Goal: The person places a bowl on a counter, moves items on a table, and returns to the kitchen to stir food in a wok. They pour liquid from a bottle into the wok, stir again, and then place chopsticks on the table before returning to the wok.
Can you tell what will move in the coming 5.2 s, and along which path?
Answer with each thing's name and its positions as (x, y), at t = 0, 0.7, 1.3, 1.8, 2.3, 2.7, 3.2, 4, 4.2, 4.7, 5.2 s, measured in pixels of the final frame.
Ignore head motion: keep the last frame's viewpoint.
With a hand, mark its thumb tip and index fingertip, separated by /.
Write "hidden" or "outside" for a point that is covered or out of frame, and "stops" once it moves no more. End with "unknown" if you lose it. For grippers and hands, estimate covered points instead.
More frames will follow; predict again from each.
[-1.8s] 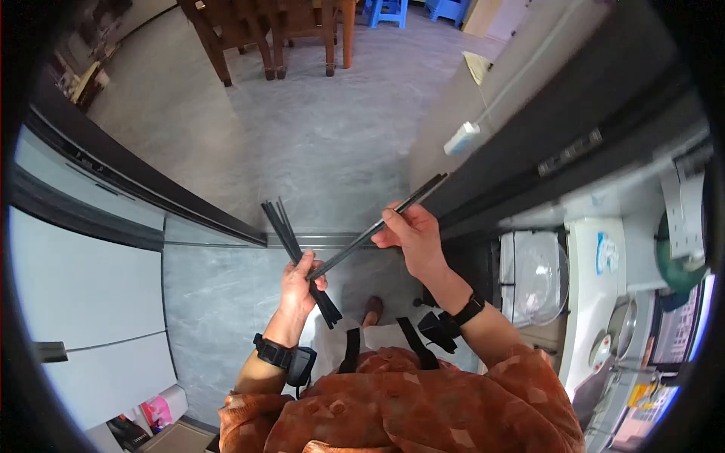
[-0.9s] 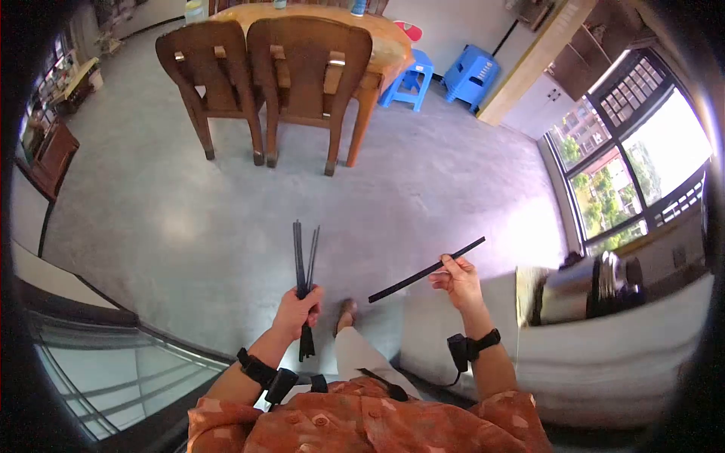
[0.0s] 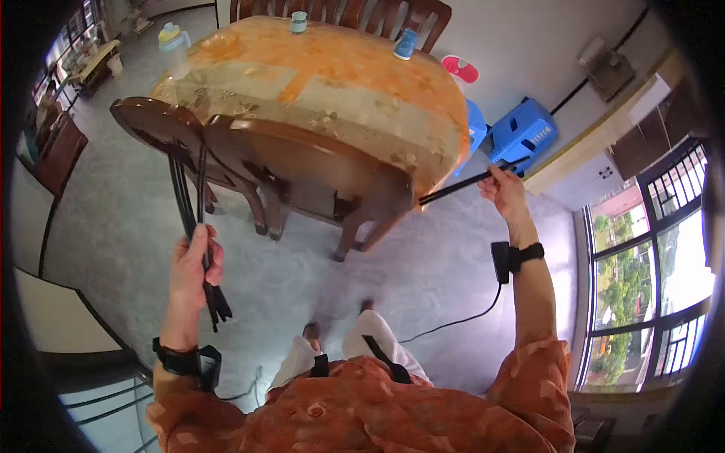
bundle of black chopsticks: (197, 236) (267, 74) (286, 62) (224, 71) (176, 133) (169, 168) (177, 173) (447, 128) (446, 130) (451, 105) (431, 119)
pair of black chopsticks: (473, 180) (345, 131) stops
pair of black chopsticks: hidden hidden (308, 61) (306, 59) (262, 99) stops
left hand: (201, 225)/(212, 235) (278, 70)/(273, 89) (303, 63)/(291, 79) (238, 79)/(235, 90) (190, 137)/(191, 152) (182, 172)/(185, 183) (188, 176)/(196, 184) (467, 140)/(466, 151) (459, 135)/(459, 147) (455, 104)/(458, 112) (436, 116)/(441, 122)
right hand: (492, 166)/(488, 172) (345, 114)/(346, 120) (313, 55)/(308, 67) (329, 37)/(326, 44) (269, 77)/(271, 84) (332, 91)/(333, 84) (387, 185)/(376, 163) (456, 129)/(447, 130) (446, 128)/(441, 133) (448, 98)/(448, 105) (439, 93)/(440, 96)

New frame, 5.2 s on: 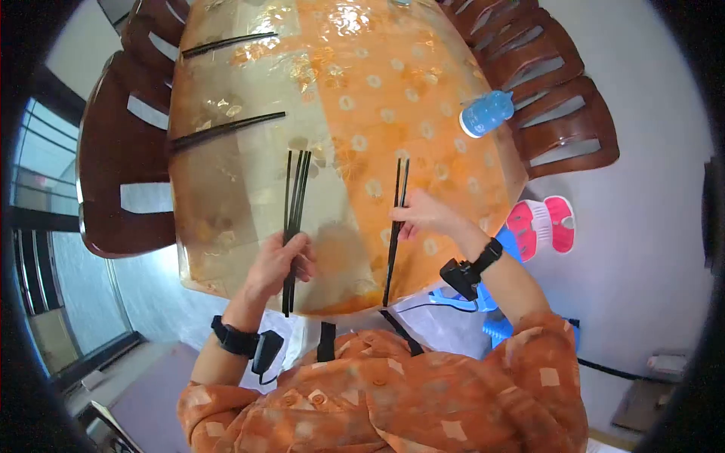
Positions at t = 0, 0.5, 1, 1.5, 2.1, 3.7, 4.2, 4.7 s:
bundle of black chopsticks: (293, 230) (328, 242) (411, 237) (386, 245) (397, 154) (422, 7) (425, 16) (425, 16)
pair of black chopsticks: (395, 232) (380, 229) (390, 210) stops
pair of black chopsticks: hidden hidden (454, 206) (497, 37) (434, 60) stops
left hand: (306, 235)/(311, 249) (347, 239)/(356, 245) (441, 238)/(449, 242) (435, 234)/(434, 237) (440, 132)/(429, 132) (402, 222)/(391, 211) unknown
right hand: (390, 214)/(395, 221) (388, 212)/(400, 216) (459, 181)/(453, 190) (507, 50)/(509, 49) (435, 61)/(431, 58) (442, 2)/outside unknown

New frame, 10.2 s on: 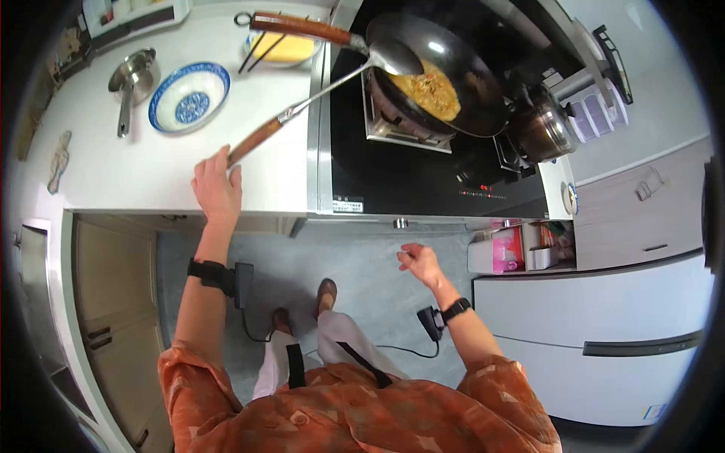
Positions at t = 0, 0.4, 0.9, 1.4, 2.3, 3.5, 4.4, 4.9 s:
metal spatula with wooden handle: (317, 96) (323, 117) (410, 98) (537, 108) (503, 100) (489, 50) (521, 87) (499, 45)
pair of black cooking chopsticks: (263, 48) (263, 48) (263, 48) (263, 48) (263, 48) (279, 35) (268, 64) (261, 89)
left hand: (235, 171)/(227, 149) (254, 210)/(249, 191) (407, 192)/(413, 150) (283, 189)/(282, 175) (258, 99)/(260, 80) (258, 64)/(250, 61) (225, 108)/(231, 102) (219, 135)/(224, 131)
right hand: (398, 254)/(403, 246) (363, 219)/(355, 186) (446, 133)/(445, 103) (584, 116)/(580, 109) (559, 109)/(558, 99) (540, 37)/(533, 34) (568, 75)/(563, 74) (537, 37)/(534, 31)

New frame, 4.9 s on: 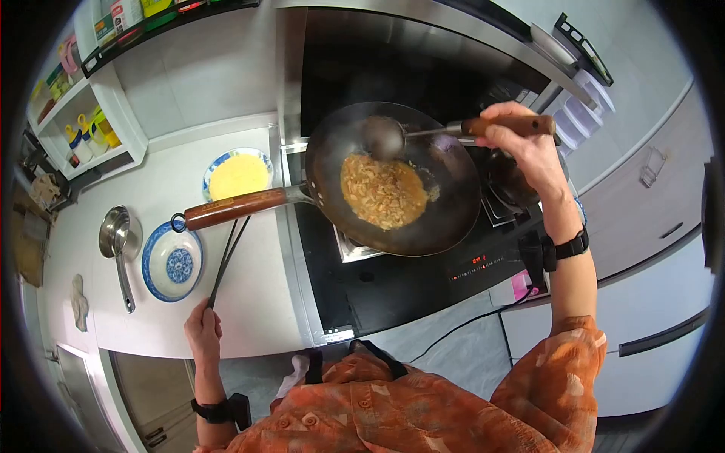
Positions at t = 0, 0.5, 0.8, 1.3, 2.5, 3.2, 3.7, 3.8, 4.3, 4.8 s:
metal spatula with wooden handle: (451, 130) (446, 142) (464, 151) (395, 239) stops
pair of black cooking chopsticks: (228, 256) (239, 268) (252, 286) (304, 266) (476, 194) (494, 212) (559, 240) (558, 325) (552, 221) (476, 197)
left hand: (209, 309)/(212, 299) (212, 320)/(217, 311) (214, 333)/(220, 325) (239, 333)/(246, 323) (254, 323)/(254, 316) stops
right hand: (489, 129)/(485, 117) (504, 127)/(496, 118) (504, 172)/(500, 154) (412, 293)/(394, 279) (480, 190)/(478, 192) (528, 201)/(517, 206) (579, 218)/(572, 227) (595, 234)/(587, 251) (562, 203)/(552, 212) (488, 190)/(480, 190)

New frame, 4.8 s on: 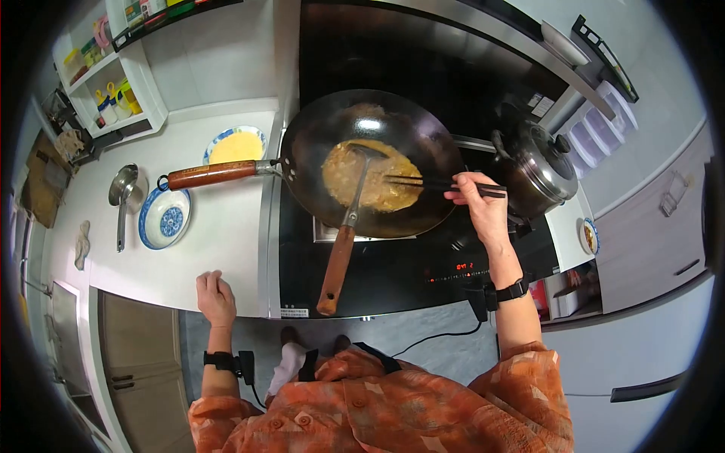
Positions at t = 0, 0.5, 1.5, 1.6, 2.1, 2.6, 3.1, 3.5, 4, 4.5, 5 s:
metal spatula with wooden handle: (350, 217) (350, 217) (350, 217) (350, 217) (350, 217) (350, 217) (350, 217) (350, 217) (350, 217) (350, 217) (403, 174)
pair of black cooking chopsticks: (445, 185) (454, 194) (318, 407) (276, 303) (120, 194) (118, 187) (211, 157) (217, 159) stops
left hand: (218, 280)/(218, 273) (218, 280)/(218, 274) (139, 266)/(144, 259) (124, 258)/(129, 251) (102, 251)/(107, 243) (93, 252)/(94, 245) (130, 266)/(130, 258) (133, 269)/(134, 263) (233, 220)/(237, 210) (243, 228)/(247, 214) (231, 263)/(232, 253)
right hand: (459, 178)/(452, 178) (483, 181)/(473, 186) (336, 271)/(282, 311) (262, 254)/(229, 276) (111, 204)/(108, 199) (118, 204)/(112, 196) (199, 177)/(196, 164) (214, 204)/(203, 184) (289, 323)/(282, 308) (378, 305)/(366, 271) (405, 215)/(407, 194)

